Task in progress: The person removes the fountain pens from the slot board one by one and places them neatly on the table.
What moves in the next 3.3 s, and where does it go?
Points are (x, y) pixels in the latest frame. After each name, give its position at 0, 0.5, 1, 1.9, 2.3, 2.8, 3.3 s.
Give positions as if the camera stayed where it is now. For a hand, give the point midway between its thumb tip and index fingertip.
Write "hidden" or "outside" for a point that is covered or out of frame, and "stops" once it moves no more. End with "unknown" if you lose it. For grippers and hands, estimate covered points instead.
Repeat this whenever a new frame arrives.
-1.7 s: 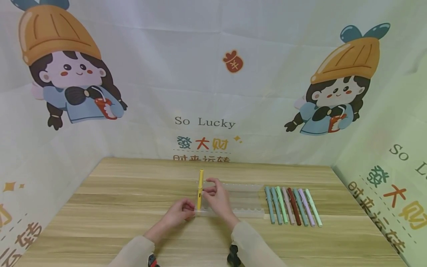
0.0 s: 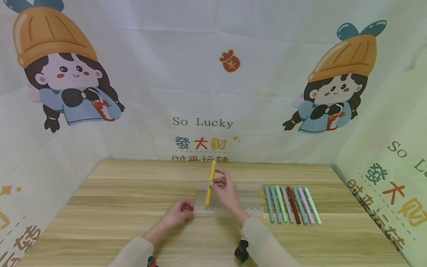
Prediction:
yellow fountain pen: (211, 183) (231, 184) (250, 188) (287, 195) (304, 197) (320, 203) (323, 206)
right hand: (208, 174) (226, 174) (242, 177) (275, 184) (291, 186) (306, 193) (310, 196)

